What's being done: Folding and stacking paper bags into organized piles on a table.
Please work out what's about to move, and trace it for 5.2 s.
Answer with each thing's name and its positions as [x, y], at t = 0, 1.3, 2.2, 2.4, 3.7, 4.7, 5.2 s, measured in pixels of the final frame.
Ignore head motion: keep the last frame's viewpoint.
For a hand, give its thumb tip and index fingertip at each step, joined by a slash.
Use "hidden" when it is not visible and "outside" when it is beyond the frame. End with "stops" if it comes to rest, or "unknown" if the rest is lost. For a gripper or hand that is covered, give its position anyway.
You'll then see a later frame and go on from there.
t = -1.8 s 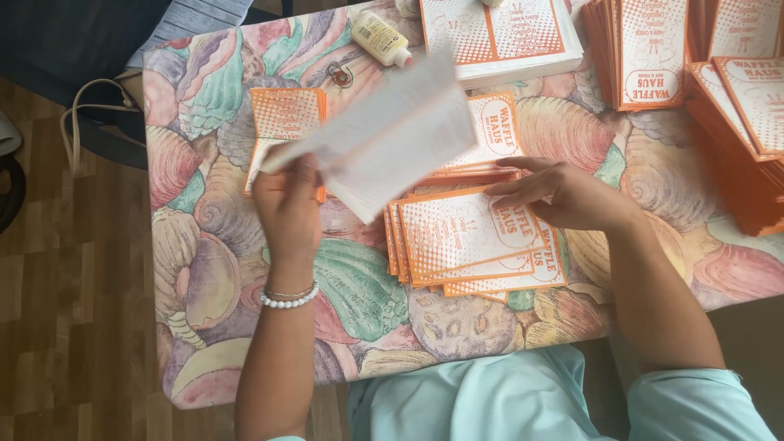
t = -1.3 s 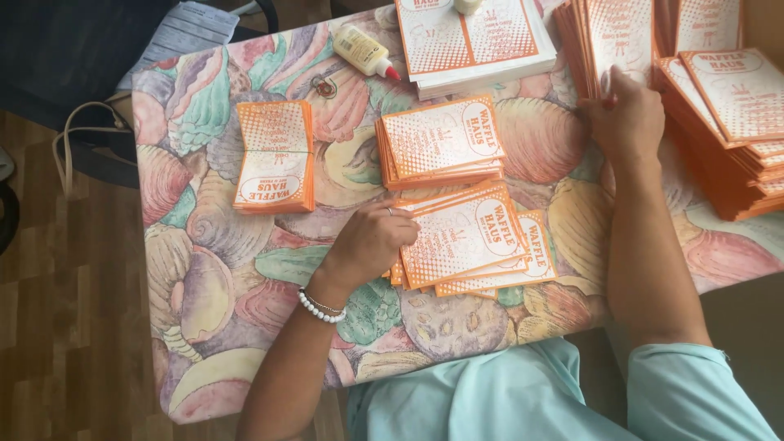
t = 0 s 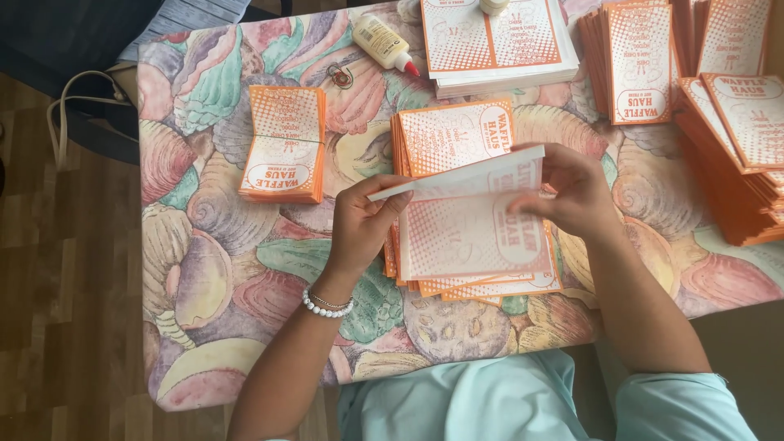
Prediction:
Waffle Haus paper bag: [469, 218] [470, 199] [492, 232] [485, 242] hidden hidden hidden
Waffle Haus paper bag: [639, 64] [639, 64] [639, 64] [643, 58] [476, 200] [347, 135] [453, 202]
left hand: [409, 191]/[411, 173] [407, 190]/[406, 182] [407, 232]/[436, 230] [419, 238]/[432, 249] [408, 185]/[403, 175] [306, 144]/[296, 142] [404, 185]/[396, 172]
right hand: [508, 211]/[518, 153] [513, 176]/[527, 135] [602, 142]/[609, 111] [592, 128]/[624, 123] [526, 178]/[531, 160] [567, 207]/[527, 201] [514, 191]/[531, 118]

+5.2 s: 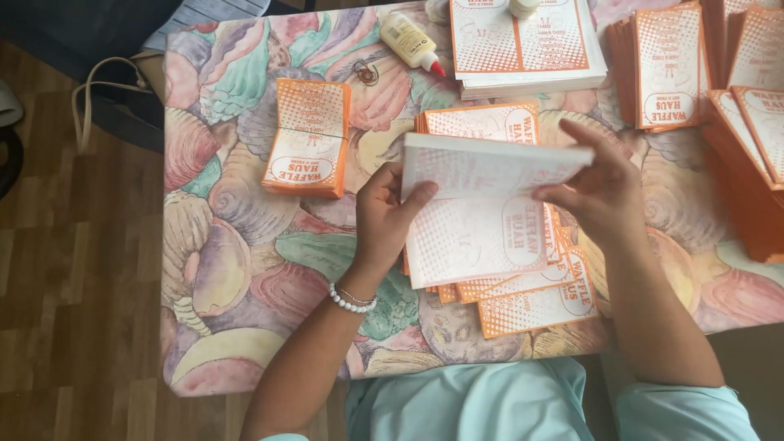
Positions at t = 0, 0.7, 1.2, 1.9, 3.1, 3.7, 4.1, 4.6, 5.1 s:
stack of orange and white paper bags: [496, 279] [496, 279] [496, 279] [496, 279] [496, 279] [496, 279] [496, 279] [496, 279] [502, 265]
Waffle Haus paper bag: [481, 206] [376, 109] [508, 257] [508, 257] hidden hidden hidden hidden hidden
Waffle Haus paper bag: [669, 66] [669, 66] [671, 60] [556, 206] [497, 184] [486, 156] [503, 212] [479, 189] [524, 279]
left hand: [432, 186]/[424, 173] [313, 136]/[319, 139] [443, 232]/[464, 240] [492, 201]/[489, 152] [418, 166]/[415, 161] [404, 163]/[401, 157] [437, 182]/[437, 174] [378, 167]/[383, 171] [441, 263]/[444, 248]
right hand: [541, 198]/[563, 126] [573, 222]/[547, 216] [625, 126]/[651, 135] [597, 196]/[616, 186] [550, 173]/[558, 151] [596, 196]/[581, 134] [557, 182]/[568, 161] [580, 233]/[563, 220] [623, 297]/[632, 254]

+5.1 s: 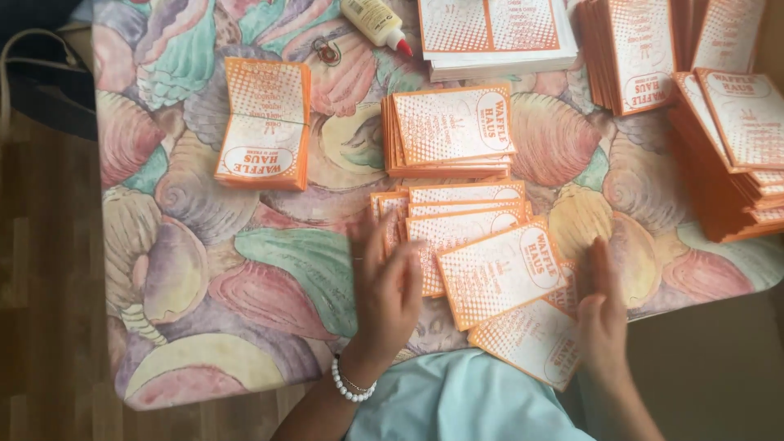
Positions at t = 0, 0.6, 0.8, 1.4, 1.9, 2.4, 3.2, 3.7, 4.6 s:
stack of orange and white paper bags: [480, 263] [469, 241] [483, 248] [490, 207] [486, 263] [476, 282] [482, 293] [494, 287] [490, 274]
left hand: [417, 257]/[420, 240] [450, 268]/[380, 194] [451, 275]/[393, 199] [444, 258]/[400, 180] [432, 297]/[401, 209] [437, 288]/[425, 250] [455, 318]/[423, 249] [444, 304]/[424, 248] [459, 299]/[413, 211]
right hand: [599, 286]/[608, 242] [568, 246]/[566, 209] [598, 252]/[600, 214] [551, 262]/[574, 168] [511, 257]/[550, 189] [493, 309]/[513, 246] [443, 341]/[432, 251] [642, 245]/[551, 181] [505, 275]/[484, 240]

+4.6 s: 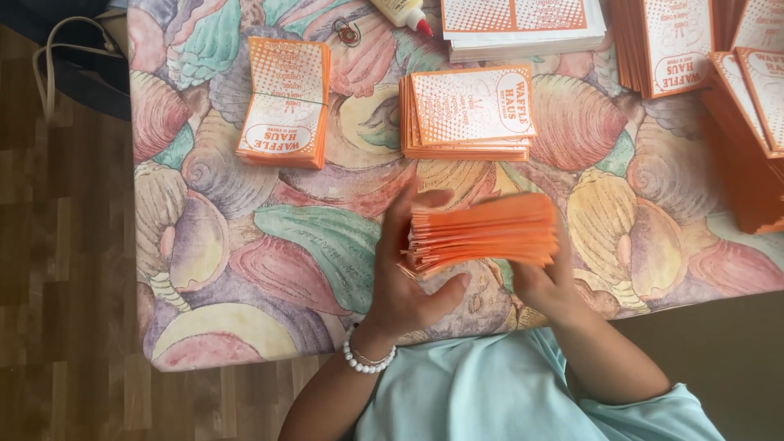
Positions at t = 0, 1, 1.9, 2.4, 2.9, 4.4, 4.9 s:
stack of orange and white paper bags: [480, 233] [471, 226] [452, 242] [471, 238] [472, 226] [464, 239] [481, 253]
left hand: [459, 272]/[413, 184] [461, 258]/[415, 197] [477, 259]/[438, 182] [474, 248]/[475, 222] [452, 251]/[455, 240] [437, 248]/[431, 255] [486, 264]/[457, 244]
right hand: [508, 253]/[486, 216] [493, 315]/[509, 199] [477, 249]/[442, 201] [508, 251]/[483, 212] [520, 223]/[487, 220] [546, 273]/[548, 153] [520, 266]/[507, 200]

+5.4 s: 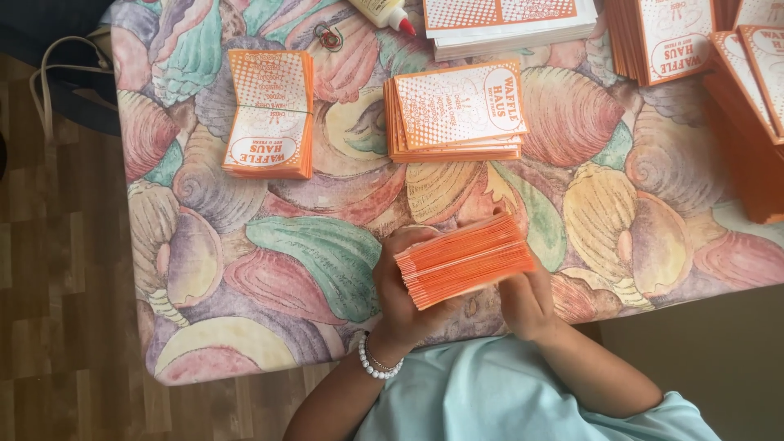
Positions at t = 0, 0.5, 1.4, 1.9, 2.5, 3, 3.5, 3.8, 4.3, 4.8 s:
stack of orange and white paper bags: [464, 260] [482, 265] [468, 278] [459, 277] [423, 256] [397, 254] [421, 261] [412, 264] stops
left hand: [466, 289]/[424, 232] [440, 293]/[426, 262] [438, 299]/[434, 291] [447, 294]/[424, 222] [397, 242]/[392, 223] [375, 247]/[372, 228] [400, 250]/[391, 228] [392, 253]/[383, 228] stops
right hand: [509, 261]/[494, 228] [504, 295]/[515, 229] [525, 290]/[522, 283] [486, 216]/[491, 203] [462, 231]/[446, 218] [466, 196]/[487, 157] [471, 215]/[477, 183] [478, 199]/[488, 154] [467, 211]/[466, 180] [469, 205]/[483, 158]

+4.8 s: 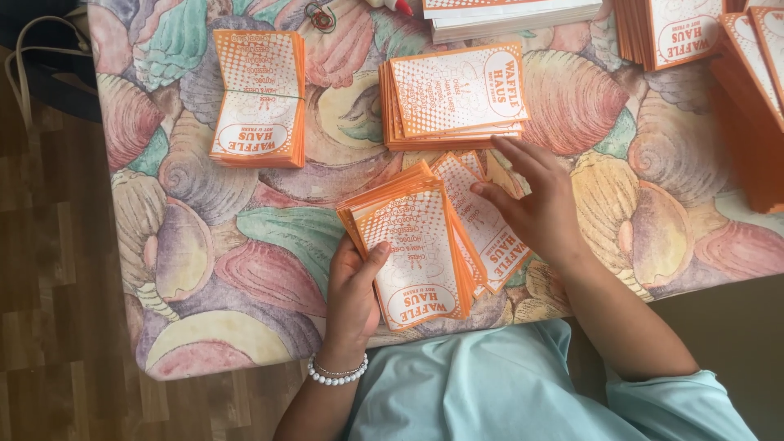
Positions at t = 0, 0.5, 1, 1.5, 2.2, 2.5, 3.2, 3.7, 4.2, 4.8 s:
right hand: [467, 193]/[483, 145] [470, 192]/[490, 141] [471, 199]/[489, 143] [465, 215]/[472, 166] [466, 197]/[507, 127] [457, 221]/[470, 157] [472, 194]/[496, 135] [472, 187]/[495, 136] [462, 201]/[479, 152] [460, 203]/[479, 144]

